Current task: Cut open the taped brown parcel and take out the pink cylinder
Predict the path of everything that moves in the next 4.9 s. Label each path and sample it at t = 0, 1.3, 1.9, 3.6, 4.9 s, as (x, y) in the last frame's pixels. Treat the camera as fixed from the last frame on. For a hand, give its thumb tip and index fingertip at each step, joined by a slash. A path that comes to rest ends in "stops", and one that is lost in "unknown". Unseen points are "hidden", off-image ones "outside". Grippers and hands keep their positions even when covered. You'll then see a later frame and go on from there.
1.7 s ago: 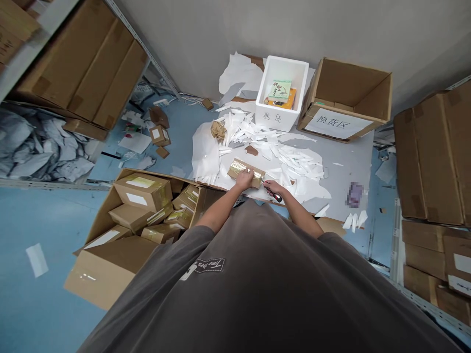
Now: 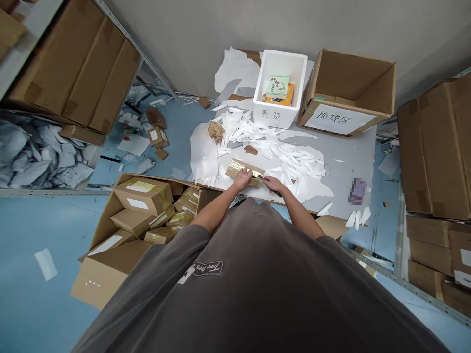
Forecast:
red and black utility knife: (268, 183) (265, 185) (280, 178) (303, 192) (303, 192)
left hand: (249, 186)/(253, 172) (254, 174)/(255, 167) (253, 178)/(254, 171) (236, 173)/(237, 164) (240, 190)/(240, 188)
right hand: (260, 182)/(264, 184) (263, 185)/(264, 184) (279, 181)/(282, 182) unknown

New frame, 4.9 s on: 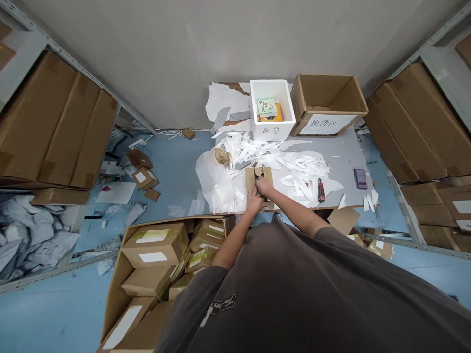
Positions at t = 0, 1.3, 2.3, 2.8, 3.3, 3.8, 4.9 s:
taped brown cardboard parcel: (259, 184) (263, 186) (261, 185) (255, 183) (248, 182) stops
small green and white product box: hidden (261, 184) (259, 192) (255, 177) (251, 175) (280, 167) (294, 184)
left hand: (266, 205)/(265, 203) (276, 200)/(268, 194) (263, 206)/(264, 204) (258, 203)/(258, 205) (258, 198)/(260, 199) (249, 201)/(251, 201) (290, 177)/(292, 174)

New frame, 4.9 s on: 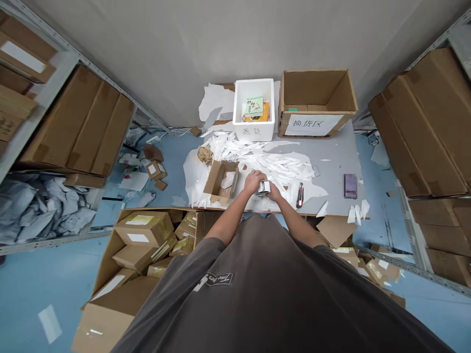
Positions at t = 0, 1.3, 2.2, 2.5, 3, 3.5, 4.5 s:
small green and white product box: (263, 187) (262, 192) (261, 184) (254, 188) stops
pink cylinder: hidden (262, 186) (266, 170) (266, 160) (263, 151) (262, 148) (266, 153)
left hand: (260, 181)/(264, 177) (261, 195)/(264, 181) (265, 193)/(260, 169) (268, 178)/(260, 154) (264, 172)/(253, 143) (261, 171)/(255, 143) (267, 177)/(259, 145)
right hand: (266, 193)/(265, 181) (266, 190)/(264, 183) (270, 164)/(277, 155) (268, 147)/(276, 144) (257, 160)/(270, 137) (256, 161)/(271, 136) (260, 167)/(275, 143)

